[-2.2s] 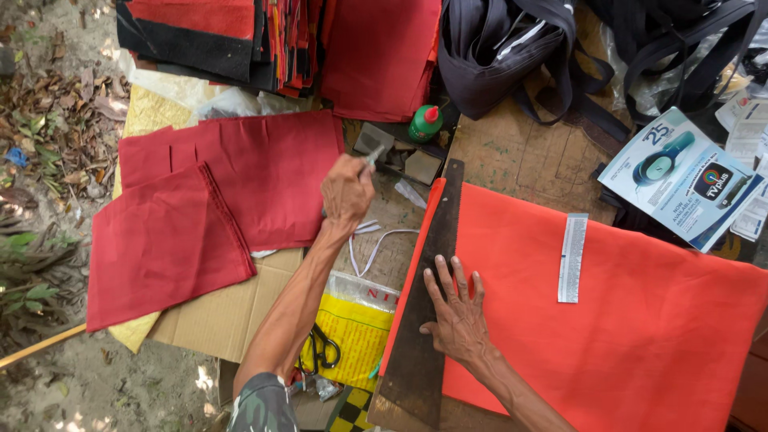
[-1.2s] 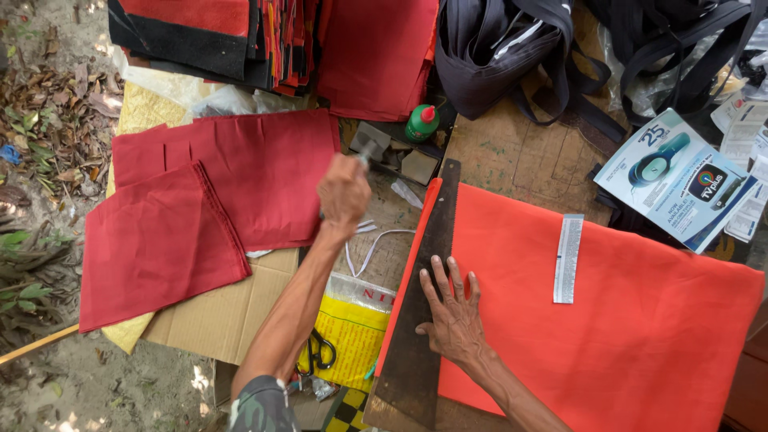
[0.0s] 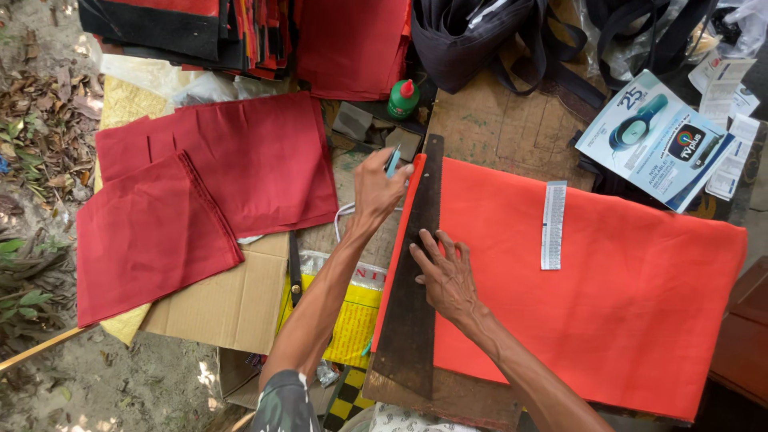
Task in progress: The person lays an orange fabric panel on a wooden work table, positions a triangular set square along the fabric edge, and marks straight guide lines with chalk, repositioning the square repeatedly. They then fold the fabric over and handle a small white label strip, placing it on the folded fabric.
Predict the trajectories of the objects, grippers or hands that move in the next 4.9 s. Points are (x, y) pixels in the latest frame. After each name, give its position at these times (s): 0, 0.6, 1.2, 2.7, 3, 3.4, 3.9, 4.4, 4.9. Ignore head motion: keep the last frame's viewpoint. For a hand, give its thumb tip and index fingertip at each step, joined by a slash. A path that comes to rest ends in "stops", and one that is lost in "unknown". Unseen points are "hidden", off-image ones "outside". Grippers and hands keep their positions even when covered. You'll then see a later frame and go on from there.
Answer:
light blue craft knife: (394, 161) (405, 145) (409, 200) (413, 199) (414, 198) (413, 204) (406, 229) (398, 264) (383, 206)
left hand: (410, 167)/(398, 161) (409, 152)/(411, 135) (412, 205)/(412, 199) (412, 202)/(412, 194) (413, 201)/(414, 199) (412, 206)/(409, 218) (405, 233)/(405, 238) (397, 269)/(398, 270) (398, 204)/(388, 201)
right hand: (420, 277)/(414, 244) (420, 279)/(414, 242) (420, 285)/(428, 219) (421, 288)/(431, 209) (421, 287)/(430, 208) (422, 286)/(429, 209) (425, 286)/(429, 207) (424, 282)/(430, 213) (422, 278)/(415, 230)

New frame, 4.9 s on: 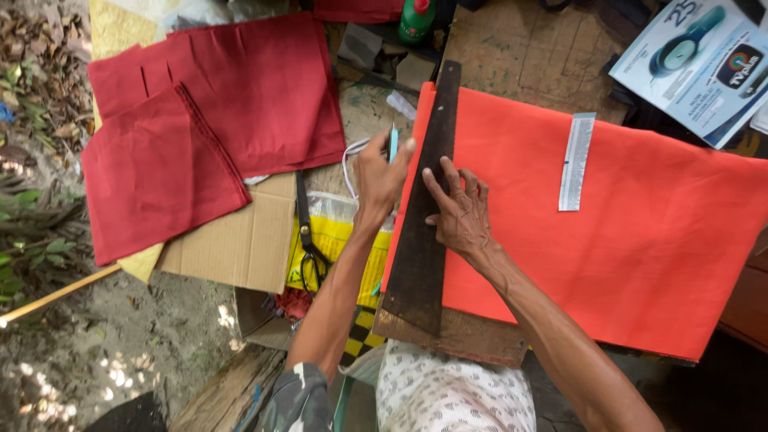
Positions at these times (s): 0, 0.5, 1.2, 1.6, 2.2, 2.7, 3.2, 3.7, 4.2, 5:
light blue craft knife: (394, 144) (390, 102) (331, 144) (410, 212) (409, 202) (410, 202) (410, 202) (406, 222) (401, 239) (386, 302)
narrow orange fabric strip: (413, 162) (410, 121) (386, 156) (394, 161) stops
left hand: (409, 142)/(398, 140) (408, 105)/(394, 92) (345, 139)/(331, 130) (410, 217)/(412, 209) (409, 208)/(409, 199) (410, 207)/(410, 202) (409, 206)/(408, 214) (404, 228)/(403, 234) (400, 246)/(401, 250) (384, 310)/(386, 305)
right hand: (432, 222)/(426, 171) (432, 223)/(426, 173) (433, 222)/(428, 173) (428, 232)/(422, 190) (423, 263)/(423, 190) (423, 264)/(423, 190) (425, 259)/(425, 186) (426, 255)/(425, 184) (418, 273)/(417, 202) (416, 271)/(418, 197)

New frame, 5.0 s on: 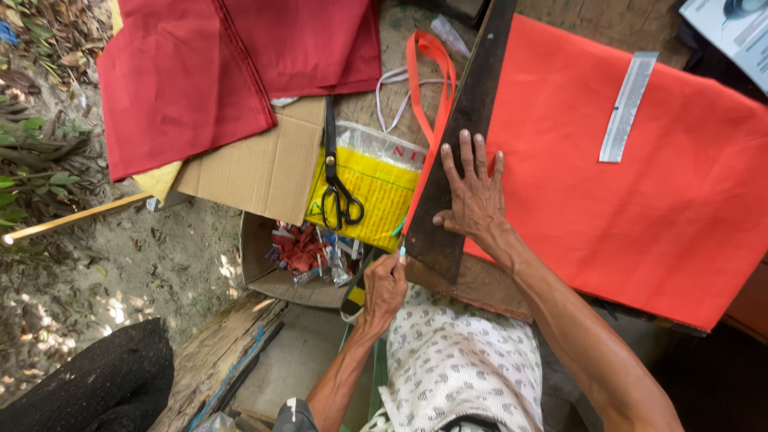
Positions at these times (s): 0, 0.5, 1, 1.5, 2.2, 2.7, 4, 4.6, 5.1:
light blue craft knife: (402, 252) (390, 210) (373, 159) (415, 219) (415, 213) (414, 215) (329, 171) (394, 244) (396, 245)
white printed paper strip: (628, 107) (628, 107) (628, 107) (628, 107) (628, 107) (628, 107) (628, 107) (631, 79) (508, 98)
narrow orange fabric strip: (432, 108) (432, 108) (398, 134) (402, 118) (402, 118) (402, 118) (381, 135) (386, 106) (386, 106)
left hand: (399, 260)/(401, 255) (409, 207)/(400, 207) (391, 160)/(379, 146) (414, 226)/(415, 217) (415, 218)/(414, 216) (412, 221)/(408, 229) (345, 164)/(334, 163) (422, 249)/(391, 233) (423, 252)/(392, 237)
right hand: (435, 224)/(447, 146) (434, 227)/(445, 146) (433, 228)/(443, 149) (432, 226)/(433, 172) (431, 241)/(437, 173) (434, 238)/(440, 169) (429, 236)/(438, 167) (602, 99)/(645, 78) (522, 102)/(516, 90)

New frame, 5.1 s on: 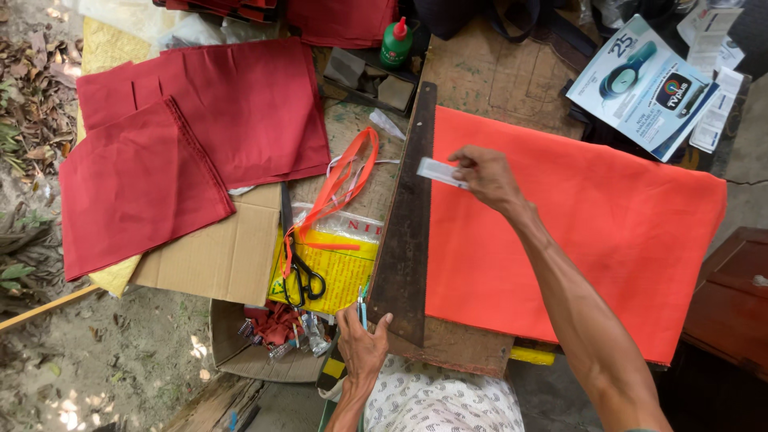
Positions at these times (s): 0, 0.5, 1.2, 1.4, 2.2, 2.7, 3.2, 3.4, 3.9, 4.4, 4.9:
light blue craft knife: (362, 313) (369, 321) (369, 322) (367, 318) (296, 369) (300, 366) (352, 344) (409, 331) (426, 337) (422, 329) (420, 327)
dark tapered saw blade: (408, 221) (408, 221) (408, 221) (408, 221) (368, 229) (369, 224) (427, 221) (493, 230) (503, 241) (496, 238) (493, 237)
left hand: (390, 317)/(358, 305) (398, 321)/(363, 309) (399, 321)/(361, 309) (398, 321)/(360, 311) (318, 355)/(317, 356) (320, 351)/(320, 351) (370, 338)/(374, 340) (428, 326)/(428, 332) (445, 330)/(445, 332) (440, 321)/(441, 330) (439, 318)/(439, 328)
right hand: (460, 171)/(453, 162) (446, 181)/(442, 166) (429, 199)/(433, 170) (429, 198)/(432, 170) (425, 198)/(429, 170) (425, 198)/(430, 170) (498, 201)/(506, 175) (519, 194)/(528, 170) (496, 203)/(507, 171) (479, 217)/(490, 176) (473, 226)/(488, 178)

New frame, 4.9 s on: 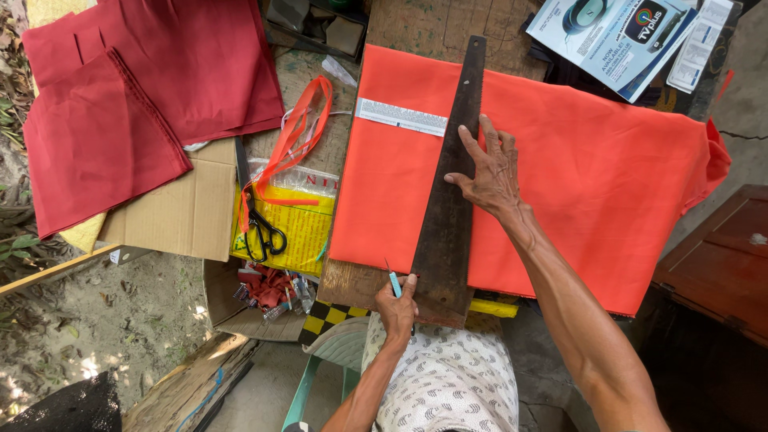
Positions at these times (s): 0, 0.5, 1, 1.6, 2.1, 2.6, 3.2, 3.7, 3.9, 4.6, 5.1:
light blue craft knife: (395, 284) (376, 298) (333, 287) (332, 265) (328, 260) stops
white printed paper strip: (401, 118) (401, 118) (402, 118) (405, 116) (382, 246) (379, 252) stops
left hand: (413, 275)/(415, 286) (390, 291)/(396, 301) (347, 276)/(353, 280) (351, 252)/(353, 269) (344, 247)/(348, 262) (338, 249)/(347, 264) (345, 245)/(348, 260) stops
right hand: (446, 182)/(461, 130) (446, 180)/(461, 127) (445, 134)/(454, 108) (449, 125)/(453, 112) (424, 251)/(426, 248) (416, 257)/(421, 256) (418, 260)/(421, 255) (431, 241)/(448, 214) (426, 218)/(457, 178) (427, 223)/(454, 180) (418, 249)/(423, 245)

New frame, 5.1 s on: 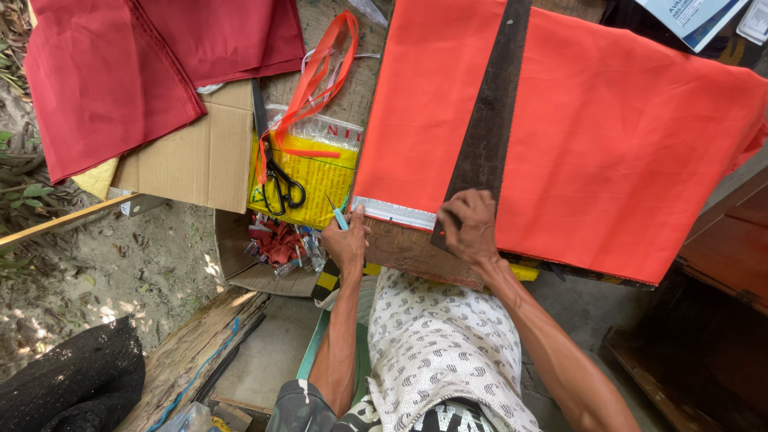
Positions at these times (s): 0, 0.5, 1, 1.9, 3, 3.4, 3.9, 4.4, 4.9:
light blue craft knife: (340, 218) (341, 220) (344, 196) (438, 65) (433, 66) (433, 64) (432, 63) (367, 119) (346, 227)
white printed paper strip: (395, 214) (394, 213) (427, 118) (450, 37) (446, 38) (445, 37) (447, 35) (449, 58) (407, 197)
left hand: (359, 207)/(359, 220) (360, 207)/(360, 220) (361, 183)/(367, 198) (437, 74)/(431, 37) (434, 71)/(426, 41) (435, 68)/(427, 40) (434, 67)/(426, 40) (382, 108)/(373, 91) (360, 217)/(362, 225)
right hand: (439, 212)/(444, 208) (423, 223)/(429, 214) (472, 125)/(470, 122) (488, 40)/(494, 37) (483, 82)/(506, 51) (485, 83)/(507, 55) (490, 58)/(506, 33) (482, 81)/(482, 78) (436, 205)/(441, 202)

